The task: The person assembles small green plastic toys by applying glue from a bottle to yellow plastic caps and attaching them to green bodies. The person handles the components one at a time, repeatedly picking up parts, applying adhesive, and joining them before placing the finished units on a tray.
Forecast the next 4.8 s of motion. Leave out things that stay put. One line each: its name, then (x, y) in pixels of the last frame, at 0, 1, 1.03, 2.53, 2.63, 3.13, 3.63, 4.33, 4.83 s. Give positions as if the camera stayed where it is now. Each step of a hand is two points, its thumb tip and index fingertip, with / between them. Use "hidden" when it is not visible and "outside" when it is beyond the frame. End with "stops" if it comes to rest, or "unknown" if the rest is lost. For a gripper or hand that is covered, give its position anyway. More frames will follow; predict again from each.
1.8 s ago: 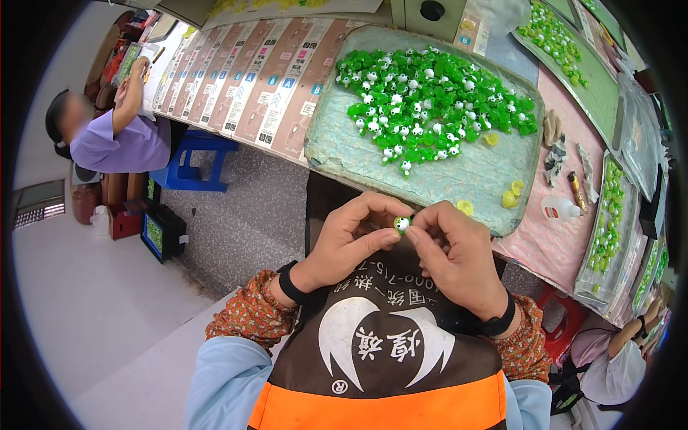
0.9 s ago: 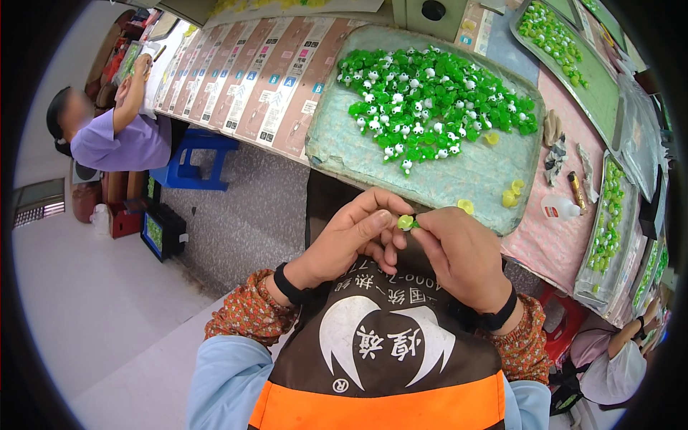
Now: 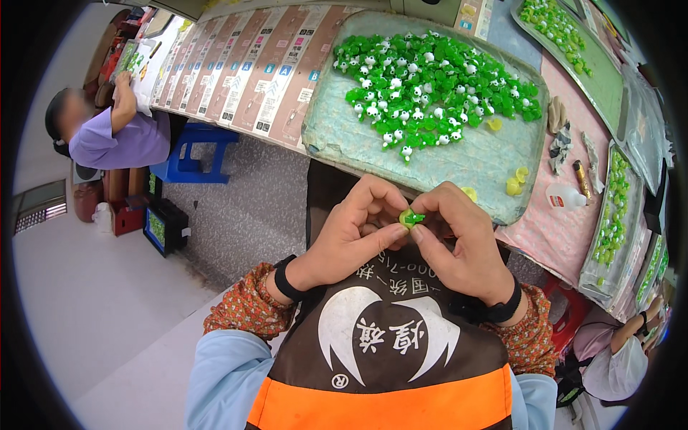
green panda toy with yellow cap: (411, 218) (407, 221) (407, 221) (403, 222) (403, 223) (401, 225) (403, 226) (512, 225) (586, 271)
left hand: (401, 228)/(399, 203) (394, 219)/(397, 209) (394, 219)/(396, 209) (392, 210)/(399, 211) (393, 211)/(400, 212) (396, 215)/(397, 215) (394, 216)/(398, 215) (415, 227)/(431, 194) (389, 174)/(402, 174)
right hand: (419, 227)/(421, 212) (418, 234)/(417, 216) (418, 234)/(417, 216) (417, 231)/(419, 216) (417, 231)/(418, 217) (413, 230)/(416, 219) (419, 236)/(419, 224) (499, 232)/(504, 221) (590, 263)/(591, 258)

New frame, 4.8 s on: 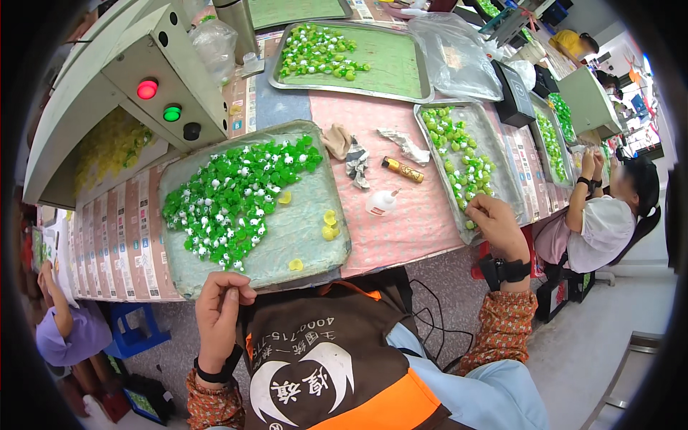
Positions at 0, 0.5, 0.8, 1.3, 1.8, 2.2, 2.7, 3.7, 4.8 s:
green panda toy with yellow cap: (470, 224) (484, 210) stops
white glue bottle: (381, 202) (381, 202) (381, 202) (381, 202) (381, 202) (381, 202) (381, 202) (386, 191) (373, 217)
left hand: (235, 287)/(242, 282) (229, 290)/(238, 285) (216, 278)/(227, 273) (213, 276)/(222, 273) (224, 270)/(235, 268) (200, 247)/(211, 247) (175, 232)/(184, 226) (127, 220)/(133, 212) (220, 217)/(220, 210)
right hand: (473, 212)/(471, 207) (492, 180)/(491, 164) (478, 192)/(484, 166) (485, 160)/(485, 148) (466, 170)/(465, 151) (486, 169)/(484, 159) (424, 222)/(425, 181) (383, 197)/(385, 171) (370, 224)/(374, 205)

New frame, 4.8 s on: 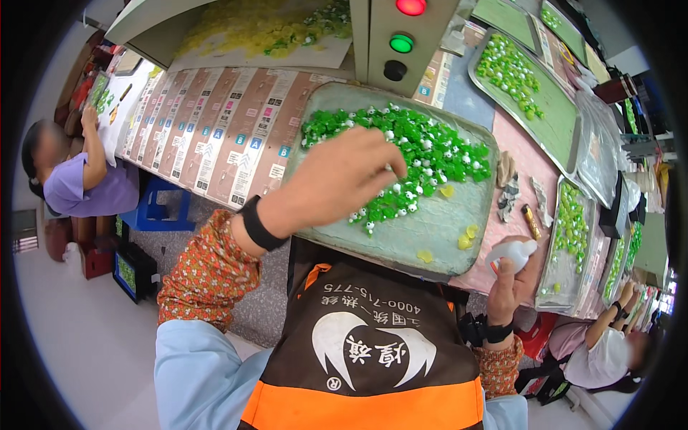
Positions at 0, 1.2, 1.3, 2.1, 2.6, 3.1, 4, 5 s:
white glue bottle: (511, 255) (467, 267) (458, 267) (427, 272) (451, 295) (438, 311) (434, 310) (441, 305)
yellow plastic cap: hidden (435, 272) (425, 277) (403, 285) (385, 263) (386, 265) (386, 267) (386, 260)
left hand: (390, 174)/(394, 169) (429, 270)/(430, 264) (420, 271)/(423, 269) (399, 282)/(405, 272) (372, 258)/(383, 249) (371, 263)/(385, 250) (373, 265)/(388, 254) (380, 259)/(385, 248)
right hand: (505, 259)/(512, 244) (438, 275)/(457, 252) (432, 276)/(448, 253) (412, 280)/(425, 254) (435, 310)/(450, 277) (418, 319)/(437, 292) (415, 316)/(434, 291) (422, 311)/(441, 287)

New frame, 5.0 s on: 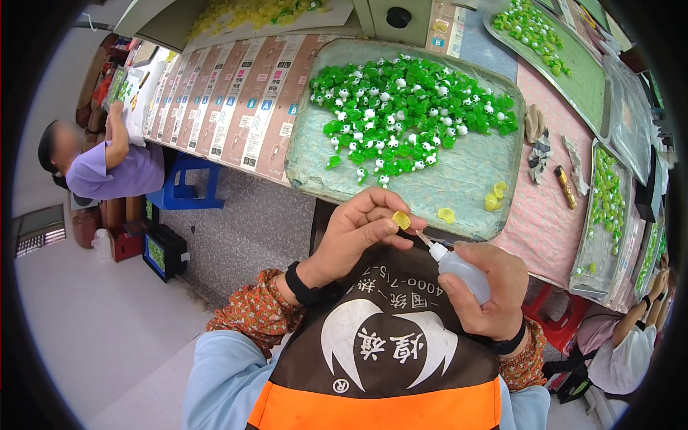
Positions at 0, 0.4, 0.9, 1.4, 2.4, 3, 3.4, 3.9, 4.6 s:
white glue bottle: (461, 273) (459, 271) (453, 271) (442, 275) (440, 268) (443, 265) (532, 224) (478, 253) (553, 203)
yellow plastic cap: (401, 219) (403, 223) (393, 212) (386, 214) (391, 211) (397, 208) (400, 209) (403, 207) (399, 202)
left hand: (393, 217)/(400, 206) (395, 226)/(405, 209) (381, 211)/(391, 200) (371, 218)/(380, 198) (383, 215)/(384, 194) (391, 212)/(394, 197) (392, 206)/(397, 200) (397, 205)/(399, 198) (390, 199)/(395, 190)
right hand: (440, 279)/(461, 250) (440, 277)/(459, 248) (426, 282)/(452, 245) (419, 282)/(443, 248) (421, 271)/(444, 240) (427, 267)/(446, 237) (529, 222)/(551, 195) (461, 260)/(482, 230) (544, 207)/(567, 190)

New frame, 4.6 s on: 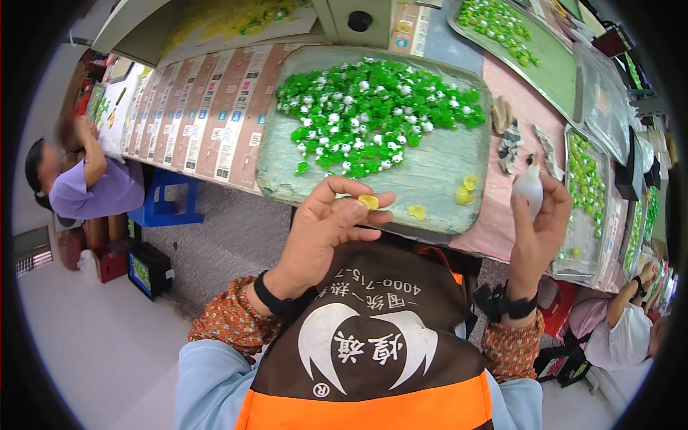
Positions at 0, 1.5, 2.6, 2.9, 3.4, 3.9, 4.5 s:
white glue bottle: (527, 191) (526, 175) stops
yellow plastic cap: (368, 202) (357, 190) (366, 202) (370, 210) (376, 214) (377, 210) (376, 207)
green toy body with white panda head: hidden (432, 139) (375, 216) (374, 214) (381, 218) (378, 215) (378, 211)
left hand: (358, 200)/(363, 191) (343, 187)/(357, 178) (358, 213)/(356, 189) (366, 227)/(358, 195) (377, 235)/(364, 205) (366, 218)/(372, 200) (369, 212)/(374, 202)
right hand: (518, 197)/(541, 177) (443, 149)/(447, 138) (391, 225)/(391, 214) (387, 228)/(384, 219) (390, 231)/(388, 223) (392, 226)/(387, 218) (391, 218)/(386, 206)

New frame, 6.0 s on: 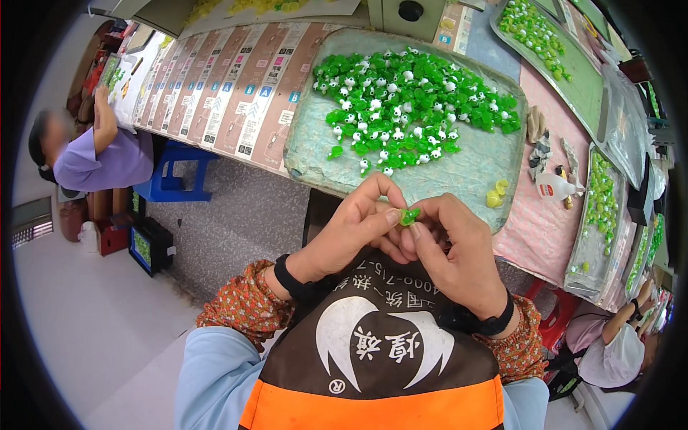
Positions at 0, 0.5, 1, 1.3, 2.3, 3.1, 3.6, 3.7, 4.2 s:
yellow plastic cap: (404, 217) (400, 235) (400, 243) (404, 245) (406, 250) (407, 250) (408, 251) (408, 250) (400, 225)
green toy body with white panda head: (412, 216) (407, 230) (406, 239) (409, 240) (411, 246) (413, 246) (413, 246) (413, 246) (407, 225)
left hand: (397, 210)/(399, 205) (397, 218)/(393, 221) (394, 225)/(393, 228) (398, 227)/(396, 231) (404, 235)/(399, 238) (404, 235)/(400, 237) (405, 234)/(400, 238) (404, 235)/(400, 238) (393, 214)/(395, 208)
right hand: (417, 229)/(421, 216) (412, 242)/(418, 234) (412, 253)/(414, 239) (417, 252)/(417, 241) (417, 259)/(418, 249) (419, 260)/(418, 249) (420, 259)/(420, 249) (419, 259)/(421, 250) (419, 235)/(421, 224)

